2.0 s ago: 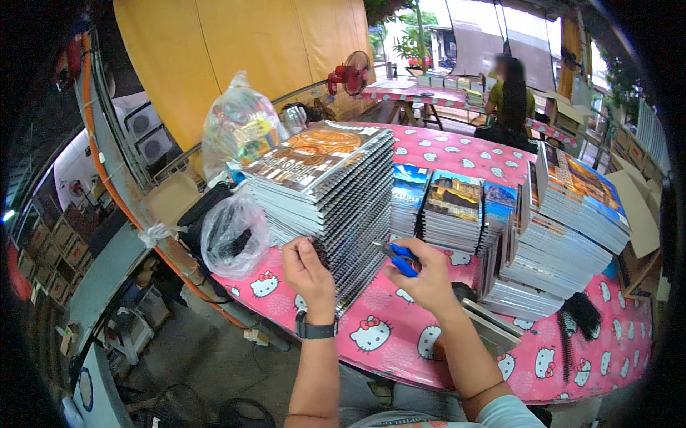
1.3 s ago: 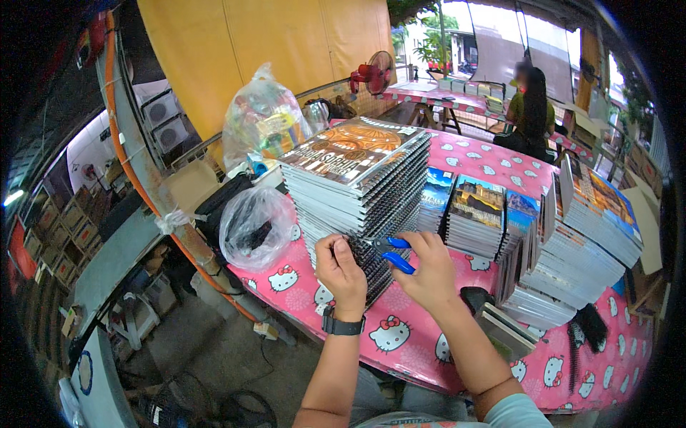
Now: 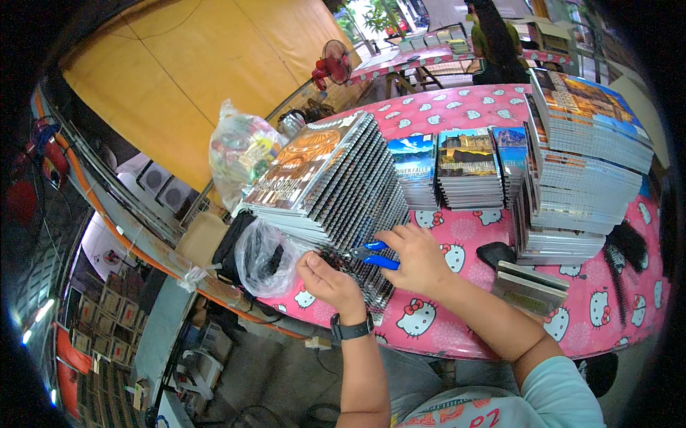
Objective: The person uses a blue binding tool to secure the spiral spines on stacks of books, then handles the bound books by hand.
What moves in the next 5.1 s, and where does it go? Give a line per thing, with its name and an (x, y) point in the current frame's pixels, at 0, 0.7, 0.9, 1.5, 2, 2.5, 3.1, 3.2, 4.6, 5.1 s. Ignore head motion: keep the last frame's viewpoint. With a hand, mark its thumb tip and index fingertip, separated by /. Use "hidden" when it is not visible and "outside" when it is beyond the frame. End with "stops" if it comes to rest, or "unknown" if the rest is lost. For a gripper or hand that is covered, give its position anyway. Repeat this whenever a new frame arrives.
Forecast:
blue-handled cutting pliers: (372, 254) (380, 260) (376, 261) (427, 280) (429, 284) (395, 270) (387, 266) (385, 270) (387, 267) (393, 267)
left hand: (308, 256)/(320, 255) (305, 255)/(317, 258) (306, 255)/(319, 258) (224, 242)/(231, 244) outside (323, 305)/(323, 296) (335, 271)/(341, 271) (331, 271)/(340, 275) (325, 269)/(339, 280) (324, 269)/(339, 276)
right hand: (384, 264)/(385, 243) (388, 274)/(387, 250) (388, 271)/(388, 249) (431, 290)/(429, 272) (424, 298)/(424, 280) (400, 283)/(399, 258) (394, 278)/(393, 258) (395, 279)/(393, 255) (399, 280)/(396, 254) (405, 279)/(405, 261)

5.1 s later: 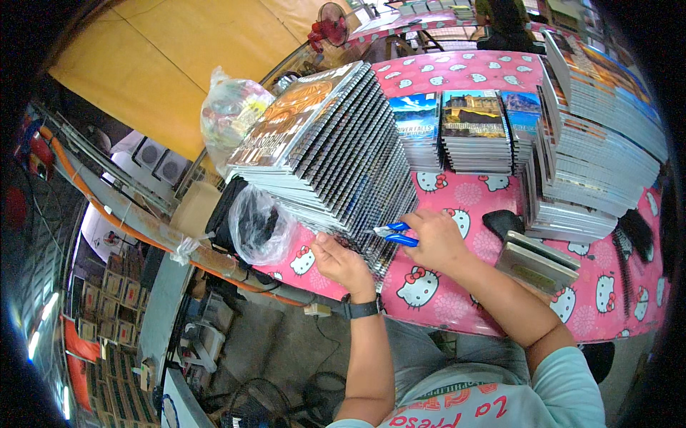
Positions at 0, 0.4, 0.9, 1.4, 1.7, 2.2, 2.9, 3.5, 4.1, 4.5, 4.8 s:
blue-handled cutting pliers: (393, 232) (386, 240) (385, 241) (388, 243) (391, 243) (387, 247) (398, 248) (388, 252) (392, 255) stops
bunch of black spiral coil offcuts: hidden hidden (346, 246) (345, 247) (346, 260) (360, 255) (358, 257) (356, 256) (357, 255) (358, 254) (370, 262)
left hand: (318, 234)/(335, 241) (315, 237)/(334, 241) (314, 237)/(334, 243) (315, 235)/(333, 241) (316, 250)/(334, 248) (340, 249)/(351, 250) (332, 247)/(349, 252) (329, 248)/(348, 250) (327, 247)/(348, 248) (328, 247)/(348, 251) (352, 260)/(357, 259)
right hand: (406, 246)/(407, 227) (399, 254)/(394, 223) (397, 254)/(401, 238) (401, 254)/(401, 236) (403, 255)/(400, 228) (402, 261)/(400, 241) (408, 265)/(405, 240) (402, 264)/(401, 240) (408, 267)/(404, 245) (413, 262)/(406, 235) (412, 265)/(409, 246)

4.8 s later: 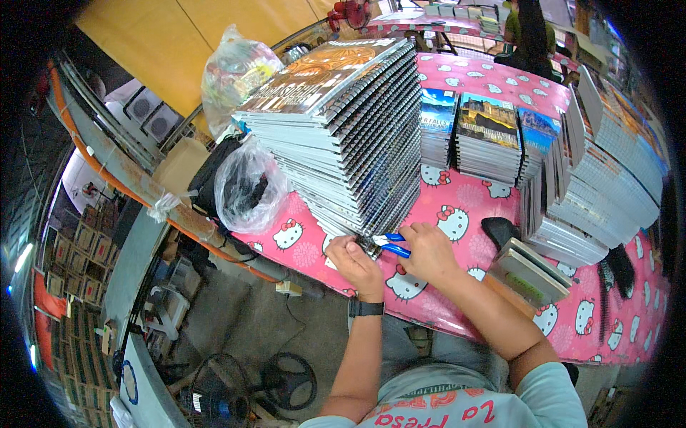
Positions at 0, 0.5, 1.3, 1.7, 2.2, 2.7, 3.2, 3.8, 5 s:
blue-handled cutting pliers: (390, 243) (392, 244) (396, 250) (397, 253) (406, 249) (402, 255) (391, 254) (404, 257) (413, 245)
bunch of black spiral coil offcuts: (366, 245) (360, 242) (356, 244) (355, 243) (348, 247) (347, 251) (359, 254) (357, 254) (294, 233)
left hand: (348, 239)/(351, 240) (337, 234)/(347, 240) (332, 235)/(344, 236) (331, 235)/(344, 237) (319, 235)/(339, 238) (317, 242)/(338, 245) (330, 243)/(344, 243) (329, 242)/(345, 245) (273, 228)/(288, 226)
right hand: (405, 255)/(405, 235) (405, 256)/(405, 233) (403, 262)/(410, 245) (404, 264)/(410, 248) (412, 260)/(416, 245) (406, 265)/(409, 245) (403, 262)/(404, 247) (409, 266)/(411, 245) (417, 256)/(421, 237)

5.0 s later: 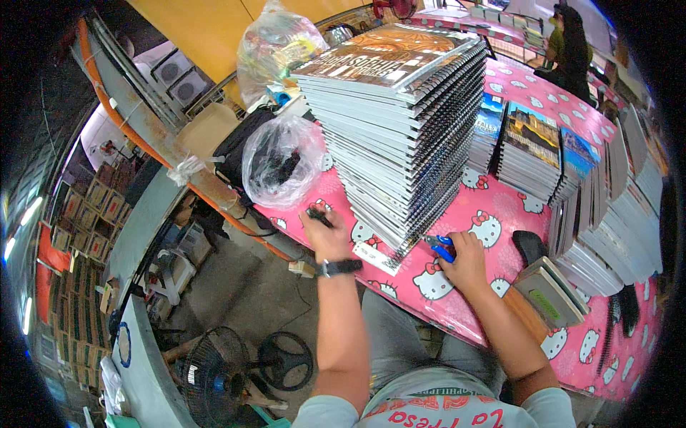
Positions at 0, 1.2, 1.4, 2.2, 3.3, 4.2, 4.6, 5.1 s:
blue-handled cutting pliers: (439, 246) (424, 254) (422, 255) (423, 256) (418, 258) (471, 222) (441, 150) (438, 163)
left hand: (298, 209)/(315, 209) (397, 259)/(390, 252) (395, 259)/(388, 252) (392, 258)/(388, 252) (397, 264)/(389, 256) (311, 50)/(301, 43) (431, 95)/(401, 54) (422, 97)/(398, 55)
right hand: (442, 258)/(450, 240) (431, 265)/(438, 247) (431, 265)/(437, 249) (430, 268)/(439, 257) (432, 266)/(437, 256) (472, 238)/(465, 206) (443, 190)/(453, 130) (440, 197)/(434, 140)

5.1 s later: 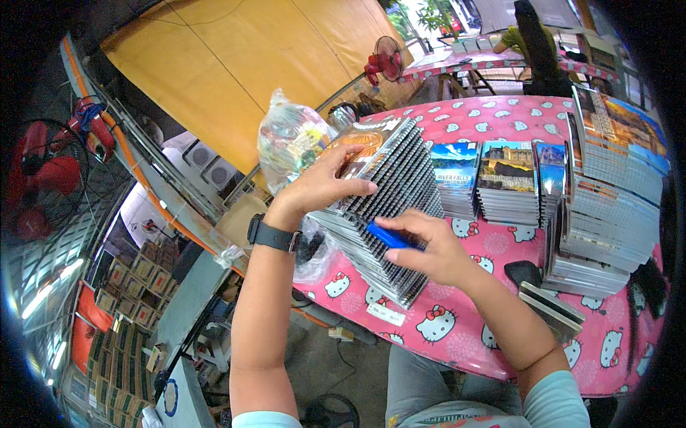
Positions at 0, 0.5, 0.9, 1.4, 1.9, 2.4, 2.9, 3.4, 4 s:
blue-handled cutting pliers: (387, 235) (387, 233) (389, 250) (391, 242) (393, 257) (394, 258) (402, 261) (400, 259) (402, 266)
left hand: (373, 189)/(361, 153) (358, 198)/(361, 147) (359, 201)/(361, 147) (365, 205)/(359, 150) unknown
right hand: (393, 259)/(382, 220) (396, 263)/(389, 215) (393, 253)/(377, 244) (397, 268)/(392, 223) (395, 270)/(388, 236) (405, 266)/(388, 247) (408, 264)/(392, 254) (406, 272)/(393, 253) (408, 271)/(392, 262)

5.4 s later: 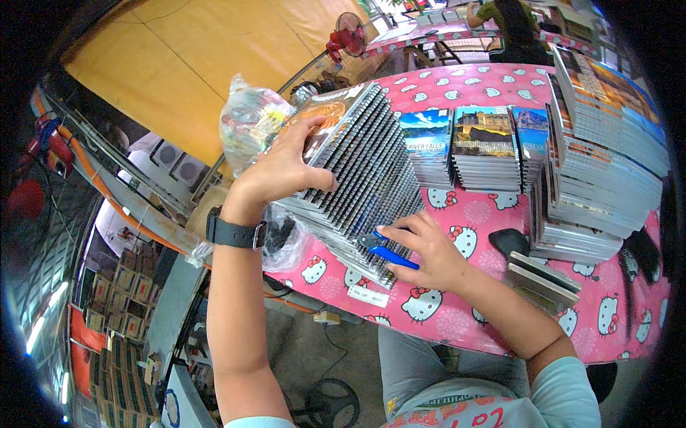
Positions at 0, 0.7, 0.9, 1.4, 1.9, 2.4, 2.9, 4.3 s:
blue-handled cutting pliers: (386, 247) (415, 254) (394, 252) (382, 263) (402, 255) (406, 253) (388, 255) (394, 257)
left hand: (331, 181)/(324, 122) (329, 239)/(261, 185) (348, 250)/(294, 208) (338, 244)/(290, 213) (351, 236)/(290, 210) (352, 238)/(299, 208) (345, 240)/(298, 211) (345, 240)/(297, 210)
right hand: (394, 266)/(383, 230) (411, 268)/(404, 239) (397, 271)/(389, 237) (388, 259)/(376, 256) (398, 270)/(389, 241) (402, 271)/(395, 240) (395, 266)/(382, 255) (399, 272)/(391, 244)

